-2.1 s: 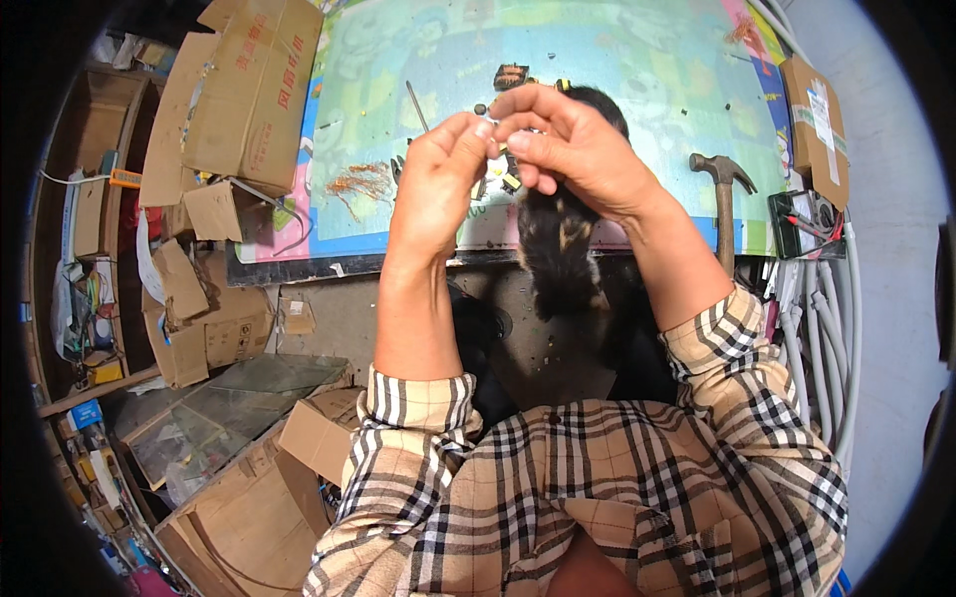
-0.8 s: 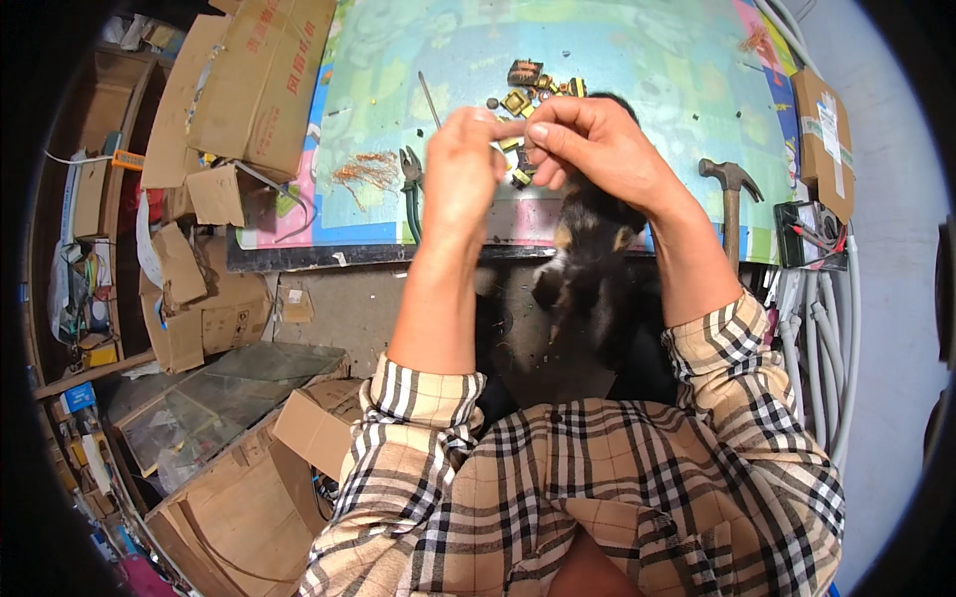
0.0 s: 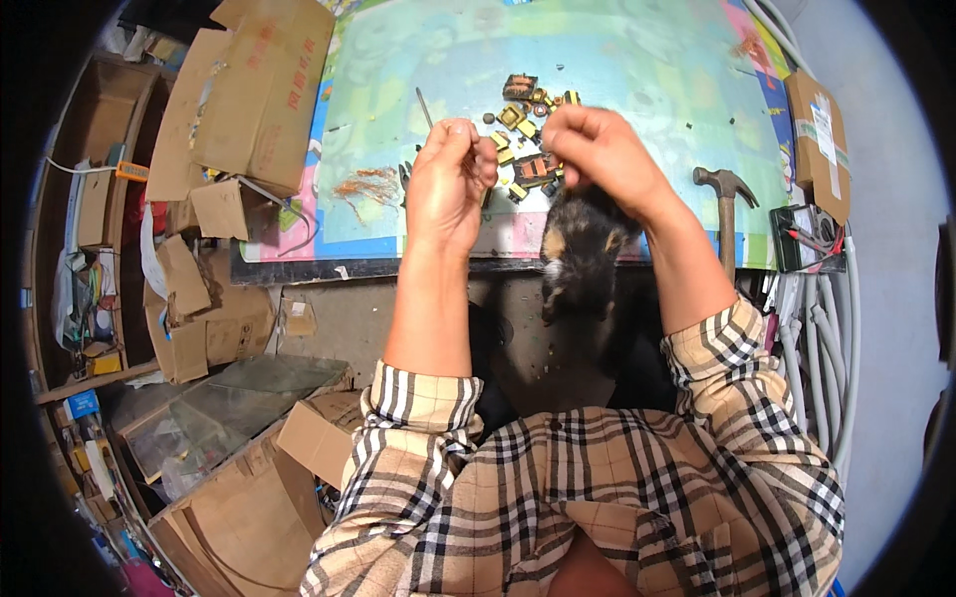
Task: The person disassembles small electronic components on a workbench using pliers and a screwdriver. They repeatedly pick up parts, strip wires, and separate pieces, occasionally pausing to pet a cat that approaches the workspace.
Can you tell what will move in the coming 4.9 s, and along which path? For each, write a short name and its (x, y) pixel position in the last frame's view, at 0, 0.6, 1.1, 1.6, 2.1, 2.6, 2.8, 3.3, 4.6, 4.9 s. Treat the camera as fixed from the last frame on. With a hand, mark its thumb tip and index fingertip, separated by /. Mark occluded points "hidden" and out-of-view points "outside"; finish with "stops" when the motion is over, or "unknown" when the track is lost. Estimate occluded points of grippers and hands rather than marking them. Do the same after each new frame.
thin copper wire strand: (511, 136) (483, 165) (534, 135) (503, 126) (478, 160) (496, 150) (531, 127) (523, 120) (521, 135) (525, 142)
left hand: (468, 119)/(478, 134) (443, 115)/(451, 132) (527, 133)/(539, 148) (449, 113)/(463, 126) (437, 113)/(451, 125) (481, 124)/(494, 139) (532, 136)/(549, 152) (503, 116)/(517, 134) (493, 124)/(523, 123) (482, 125)/(494, 132)
right hand: (550, 139)/(549, 149) (509, 192)/(510, 184) (548, 123)/(536, 137) (552, 117)/(540, 128) (496, 186)/(491, 152) (515, 154)/(508, 151) (548, 116)/(530, 121) (555, 115)/(542, 108) (533, 141)/(530, 142) (535, 135)/(527, 135)

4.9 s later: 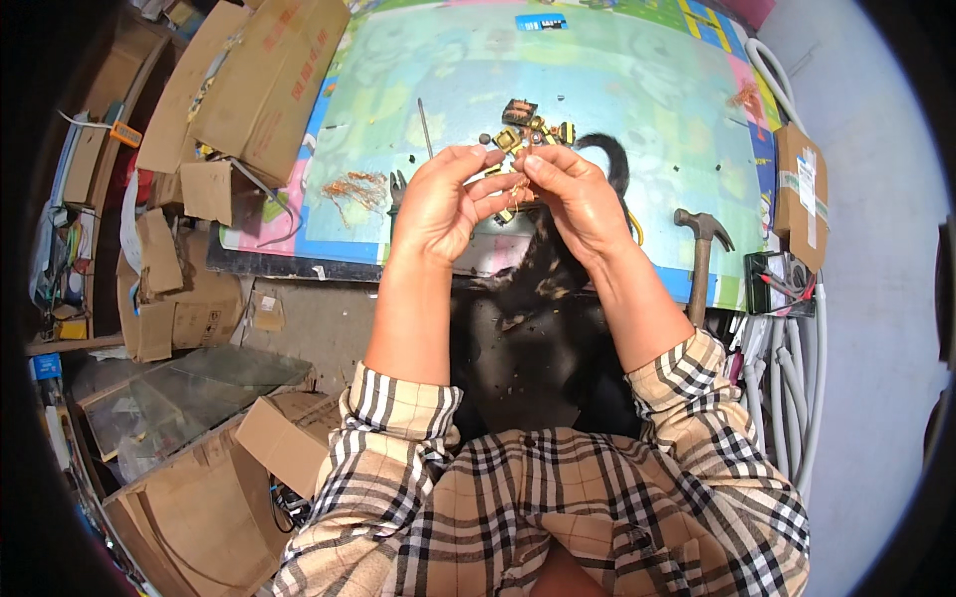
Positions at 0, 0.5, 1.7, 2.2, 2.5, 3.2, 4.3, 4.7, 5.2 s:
thin copper wire strand: (518, 167) (547, 148) (509, 188) (543, 208) (519, 176) (546, 179) (499, 197) (371, 166) (360, 184)
left hand: (480, 146)/(490, 154) (498, 173)/(531, 134) (486, 169)/(502, 178) (511, 222)/(512, 238) (478, 157)/(486, 181) (514, 195)/(507, 205) (477, 205)/(477, 216) (365, 170)/(371, 178) (371, 190)/(369, 185)
right hand: (530, 162)/(521, 161) (559, 152)/(555, 162) (517, 207)/(519, 204) (539, 192)/(538, 194) (517, 206)/(531, 198) (560, 167)/(557, 176) (543, 197)/(539, 189) (552, 176)/(550, 142) (602, 160)/(601, 154)

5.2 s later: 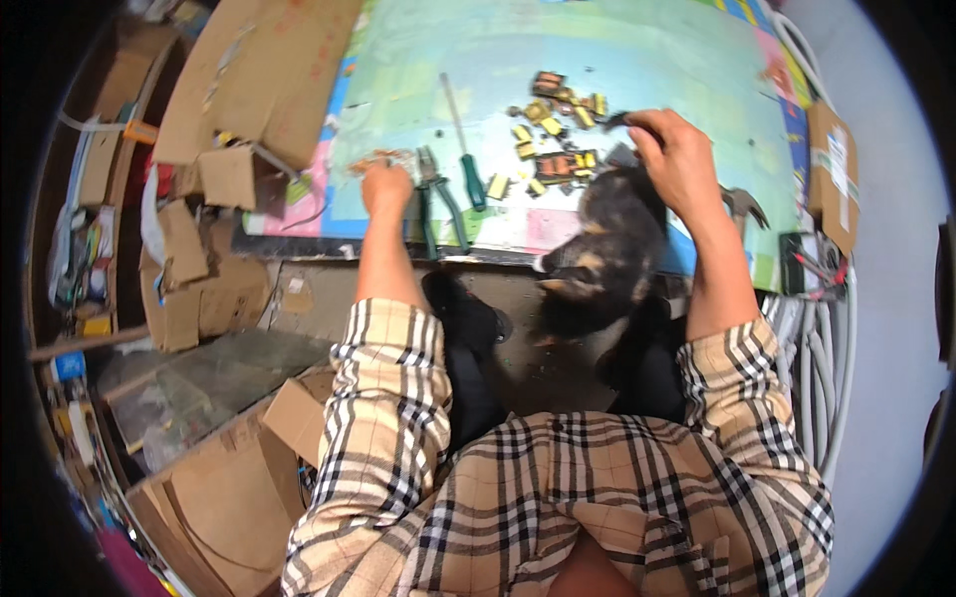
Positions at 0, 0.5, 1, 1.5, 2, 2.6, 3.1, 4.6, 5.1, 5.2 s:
yellow-handled pliers: (664, 190) (664, 190) (664, 190) (664, 190) (664, 190) (664, 190) (664, 190) (664, 190) (660, 190) (672, 173)
small black inductor: hidden (544, 169) hidden hidden hidden hidden hidden (423, 95) (504, 115) (510, 113)
left hand: (396, 168)/(393, 164) (544, 172)/(535, 160) (394, 94)/(405, 85) (316, 113)/(332, 100) (344, 104)/(361, 95) (377, 98)/(394, 92) (471, 75)/(497, 80) (412, 100)/(427, 90) (511, 120)/(517, 105) (514, 119)/(522, 107)
right hand: (637, 130)/(636, 124) (646, 174)/(650, 164) (621, 135)/(619, 130) (586, 131)/(574, 128) (577, 134)/(578, 135) (581, 131)/(582, 125) outside (650, 111)/(655, 105) (656, 200)/(678, 193) (661, 181)/(674, 185)

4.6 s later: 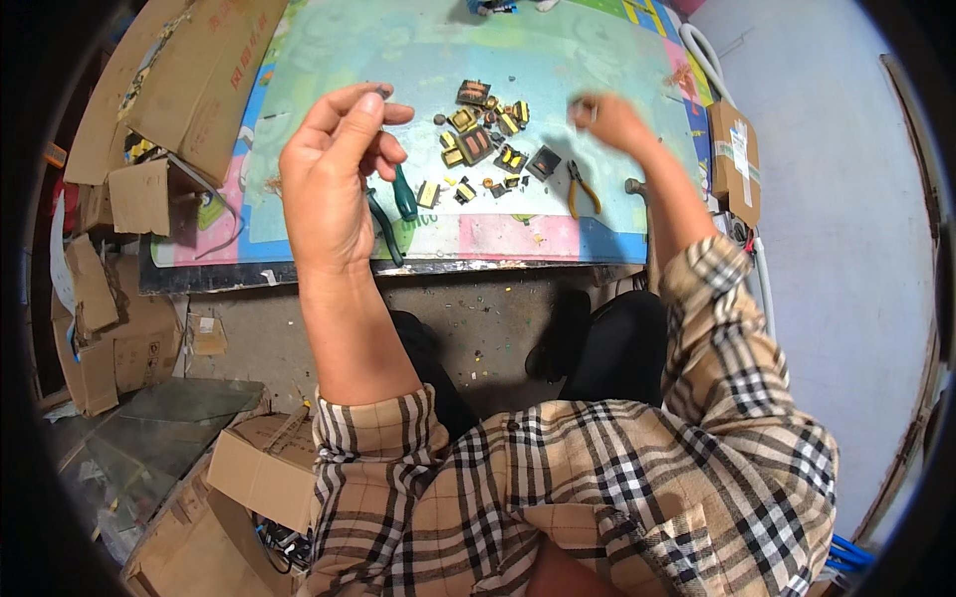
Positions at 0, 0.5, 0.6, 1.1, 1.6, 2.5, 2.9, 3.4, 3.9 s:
yellow-handled pliers: (578, 184) (576, 190) (589, 173) (563, 153) (545, 151) (531, 165) (537, 160) (542, 165) (538, 169)
small black inductor: (384, 93) (457, 117) (462, 115) (477, 119) (477, 121) (495, 148) (512, 153) (499, 144) (500, 145)
left hand: (375, 97)/(385, 89) (465, 123)/(468, 109) (468, 122)/(472, 110) (478, 120)/(481, 118) (475, 115)/(482, 133) (498, 157)/(491, 163) (507, 162)/(517, 139) (500, 153)/(506, 136) (497, 153)/(504, 139)
right hand: (569, 116)/(573, 111) (571, 199)/(591, 191) (577, 181)/(587, 185) (559, 165)/(534, 153) (523, 162)/(522, 169) (529, 175)/(534, 157) (524, 170)/(526, 162) (530, 175)/(536, 158) (522, 177)/(539, 177)

